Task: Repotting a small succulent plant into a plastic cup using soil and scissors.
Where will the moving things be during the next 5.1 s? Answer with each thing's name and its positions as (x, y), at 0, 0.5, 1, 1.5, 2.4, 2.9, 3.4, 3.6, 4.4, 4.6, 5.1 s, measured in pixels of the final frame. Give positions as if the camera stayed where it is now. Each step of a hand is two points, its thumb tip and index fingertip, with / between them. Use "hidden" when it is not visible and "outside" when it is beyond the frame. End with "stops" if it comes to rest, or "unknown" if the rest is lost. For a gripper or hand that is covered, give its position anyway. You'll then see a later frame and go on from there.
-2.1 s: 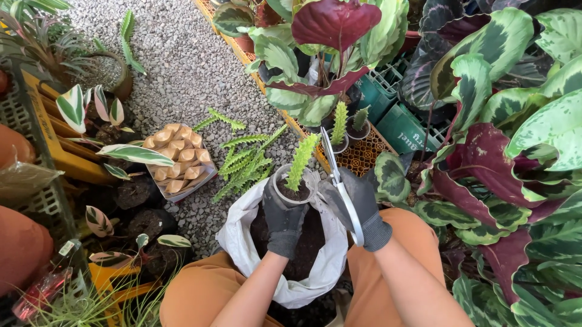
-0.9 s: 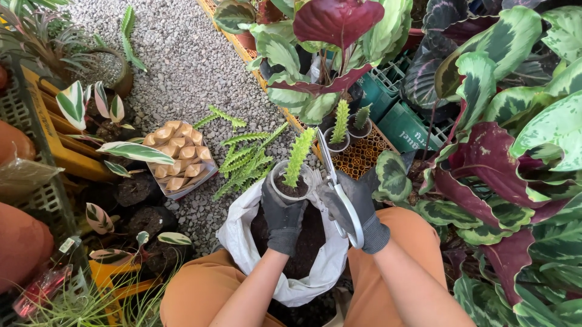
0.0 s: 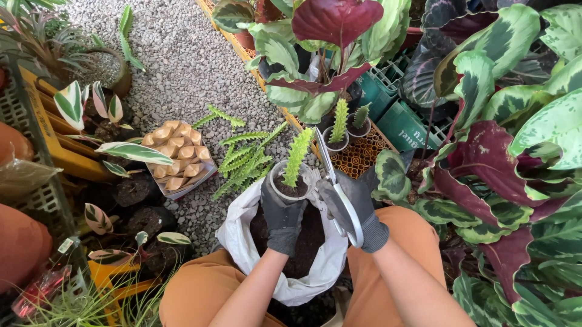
scissors with pale gray handles: (336, 183) (334, 183) (333, 183) (334, 183) (352, 177) (357, 184) (356, 185) (356, 185) (355, 184) (355, 183) (346, 184)
left hand: (313, 190)/(279, 166) (314, 188)/(278, 167) (313, 188)/(277, 167) (315, 188)/(278, 167) (315, 193)/(286, 162) (308, 199)/(287, 164) (312, 200)/(290, 166) (316, 200)/(293, 169) (317, 199)/(294, 169) (317, 195)/(292, 167) (309, 187)/(276, 169)
right hand: (323, 184)/(323, 190) (321, 188)/(322, 190) (318, 185)/(317, 194) (322, 183)/(317, 195) (347, 175)/(350, 175) (340, 187)/(345, 189) (339, 188)/(345, 189) (339, 188)/(345, 190) (340, 186)/(346, 189) (339, 185)/(346, 189) (327, 184)/(338, 182)

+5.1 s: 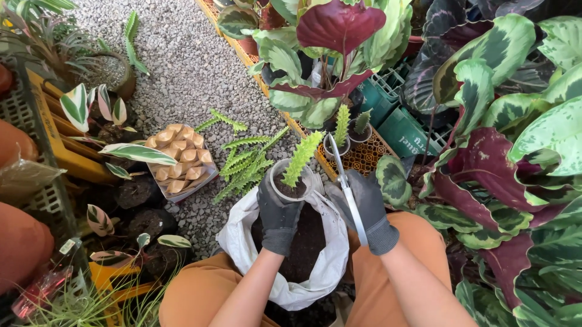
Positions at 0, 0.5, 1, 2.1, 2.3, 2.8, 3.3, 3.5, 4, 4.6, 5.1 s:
clear plastic cup with soil and green succulent: (290, 181) (291, 181) (291, 182) (295, 184) (296, 184) (296, 185) (292, 184) (293, 184) (297, 183) (309, 185) (296, 181)
scissors with pale gray handles: (346, 186) (347, 185) (346, 185) (363, 183) (365, 184) (365, 184) (364, 184) (364, 184) (350, 178) (351, 169) (336, 168)
left hand: (309, 189)/(277, 170) (307, 189)/(277, 171) (309, 188)/(278, 171) (309, 198)/(286, 168) (309, 199)/(288, 169) (309, 200)/(288, 171) (300, 205)/(283, 168) (301, 205)/(284, 169) (322, 209)/(297, 172) (305, 177)/(305, 160) (284, 187)/(282, 166)
right hand: (327, 186)/(338, 184) (327, 184)/(335, 188) (325, 185)/(334, 188) (345, 191)/(349, 192) (348, 189)/(353, 190) (349, 186)/(354, 188) (347, 186)/(356, 186) (347, 185)/(356, 185) (329, 178)/(332, 173) (335, 175)/(334, 162) (317, 171)/(323, 164)

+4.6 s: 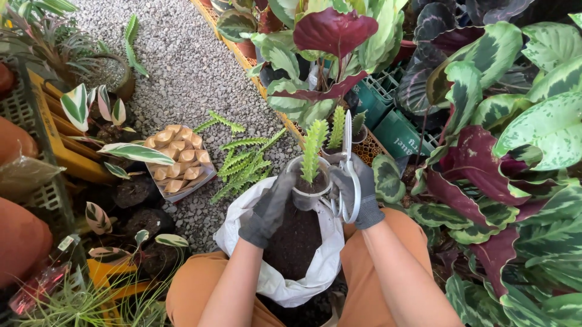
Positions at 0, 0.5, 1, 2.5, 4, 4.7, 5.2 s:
clear plastic cup with soil and green succulent: (308, 181) (295, 177) (282, 159) (286, 161) (286, 180) (288, 179) (285, 171)
scissors with pale gray handles: (349, 165) (334, 165) (317, 191) (302, 186) (322, 195) (325, 192) (316, 194)
left hand: (305, 172)/(304, 156) (284, 184)/(281, 164) (266, 162)/(261, 146) (282, 157)/(270, 145) (275, 170)/(279, 160) (276, 171)/(279, 160) (271, 163)/(270, 151)
right hand: (333, 171)/(333, 159) (316, 167)/(322, 161) (309, 179)/(309, 177) (292, 182)/(295, 182) (307, 198)/(313, 201) (307, 193)/(316, 196) (304, 187)/(306, 197)

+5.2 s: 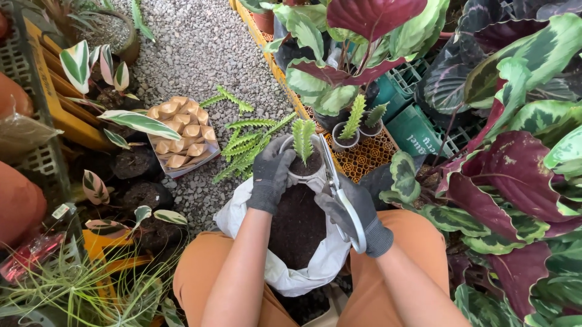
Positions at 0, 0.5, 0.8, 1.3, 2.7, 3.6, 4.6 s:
right hand: (326, 182)/(327, 193) (313, 186)/(316, 188) (322, 180)/(318, 188) (318, 188)/(317, 190) (326, 194)/(334, 191) (328, 191)/(337, 195) (312, 198)/(316, 185)

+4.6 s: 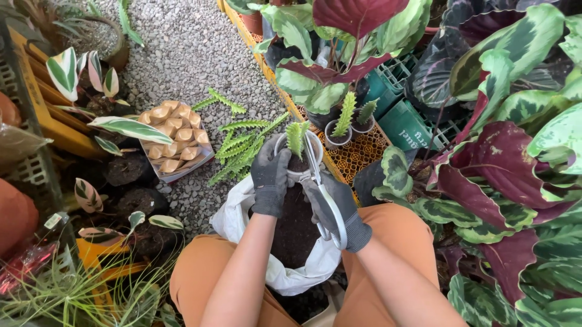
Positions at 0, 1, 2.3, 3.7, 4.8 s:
clear plastic cup with soil and green succulent: (299, 156) (295, 165) (295, 170) (298, 155) (299, 156)
scissors with pale gray handles: (321, 187) (331, 187) (336, 190) (326, 190) (326, 189)
right hand: (304, 197)/(308, 184) (311, 201)/(319, 192) (317, 200)/(328, 198) (315, 191)/(320, 196) (315, 191)/(324, 196)

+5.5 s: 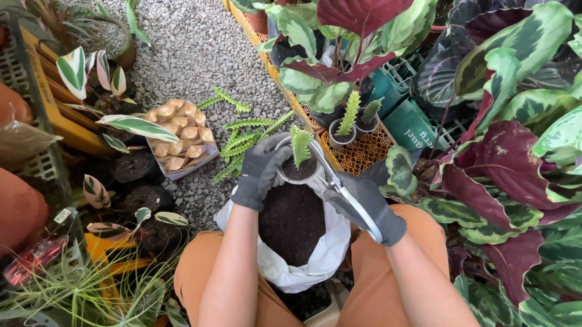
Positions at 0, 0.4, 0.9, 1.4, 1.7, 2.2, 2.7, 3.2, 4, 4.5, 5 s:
clear plastic cup with soil and green succulent: (297, 163) (296, 163) (296, 165) (299, 165) (301, 166) (310, 176) (316, 193) (315, 193) (322, 182) (321, 182) (355, 160)
scissors with pale gray handles: (340, 187) (346, 189) (343, 190) (340, 191) (351, 187) (352, 204) (354, 236) (352, 232) (362, 225) (362, 227) (402, 216)
left hand: (287, 150)/(286, 136) (284, 150)/(285, 138) (285, 150)/(288, 139) (288, 151)/(290, 138) (291, 152)/(292, 141) (299, 161)/(300, 149) (311, 174)/(312, 161) (309, 182)/(313, 168) (315, 162)/(314, 151) (312, 163)/(315, 151) (344, 140)/(343, 127)
right hand: (325, 195)/(334, 197) (333, 193)/(344, 193) (326, 193)/(342, 195) (329, 195)/(340, 197) (335, 197)/(343, 193) (339, 208)/(343, 203) (336, 244)/(338, 223) (341, 238)/(338, 231) (346, 229)/(354, 224) (349, 231)/(356, 220) (380, 221)/(383, 209)

